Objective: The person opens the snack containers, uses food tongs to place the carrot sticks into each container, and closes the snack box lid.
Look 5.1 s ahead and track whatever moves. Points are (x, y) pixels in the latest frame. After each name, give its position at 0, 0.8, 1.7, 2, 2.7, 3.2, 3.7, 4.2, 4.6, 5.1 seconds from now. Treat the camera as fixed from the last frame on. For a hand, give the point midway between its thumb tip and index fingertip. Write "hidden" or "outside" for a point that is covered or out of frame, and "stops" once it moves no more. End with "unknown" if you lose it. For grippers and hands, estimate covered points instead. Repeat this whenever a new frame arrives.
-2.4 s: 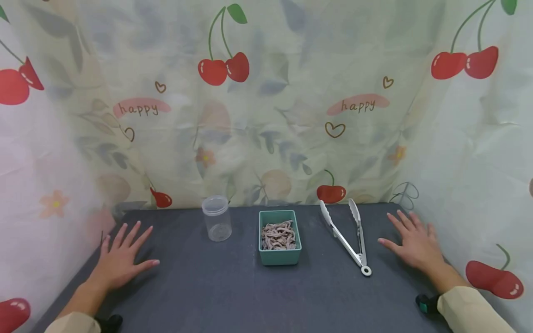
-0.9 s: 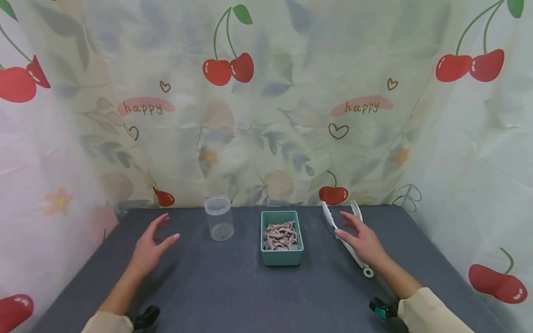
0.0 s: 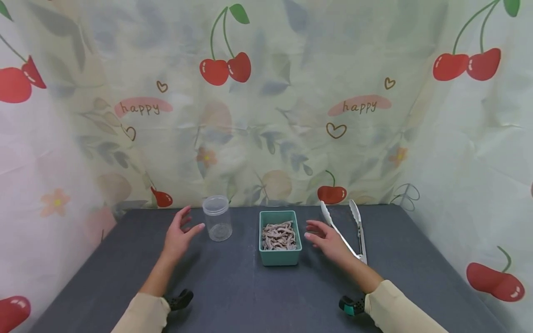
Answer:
clear plastic jar: (218, 221) (218, 220) (216, 223) (216, 223) (224, 223) (234, 230) (241, 234) stops
round clear plastic lid: (216, 203) (215, 204) (213, 205) (213, 206) (220, 205) (230, 213) (237, 216) (239, 218) stops
left hand: (200, 213) (214, 209) (215, 211) (216, 213) (224, 214) (234, 221) (240, 224) stops
right hand: (305, 226) (295, 230) stops

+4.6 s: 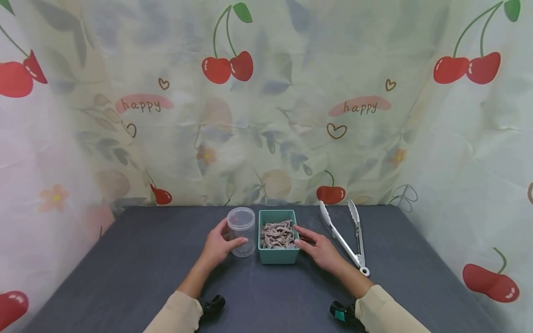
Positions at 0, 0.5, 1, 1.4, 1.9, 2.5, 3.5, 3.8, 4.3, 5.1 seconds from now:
right hand: (294, 232) (294, 231) (294, 231) (293, 225) (281, 212) (260, 211) (243, 221) stops

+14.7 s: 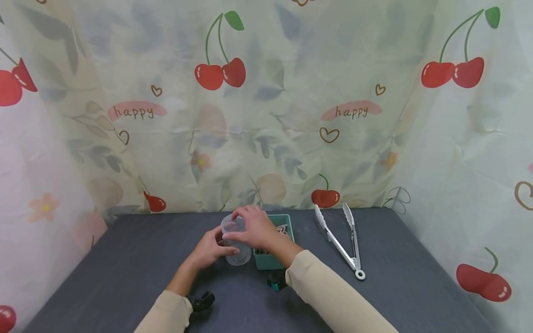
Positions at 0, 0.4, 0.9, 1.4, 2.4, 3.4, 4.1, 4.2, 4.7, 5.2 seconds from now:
round clear plastic lid: (235, 224) (235, 224) (235, 222) (238, 220) (250, 227) (255, 262) (273, 281) (275, 283) (278, 290) (280, 290)
right hand: (230, 226) (230, 225) (231, 225) (236, 222) (247, 230) (254, 260) (271, 279) (273, 281) (275, 288) (278, 289)

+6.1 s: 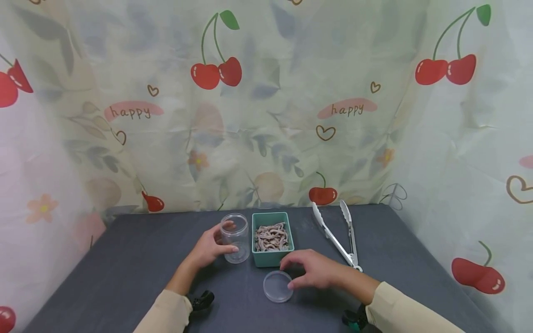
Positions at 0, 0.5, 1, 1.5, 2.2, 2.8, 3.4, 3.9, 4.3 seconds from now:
right hand: (284, 273) (296, 264) (311, 248) (326, 233) (335, 234) (341, 238) (346, 238) (351, 238) (353, 234)

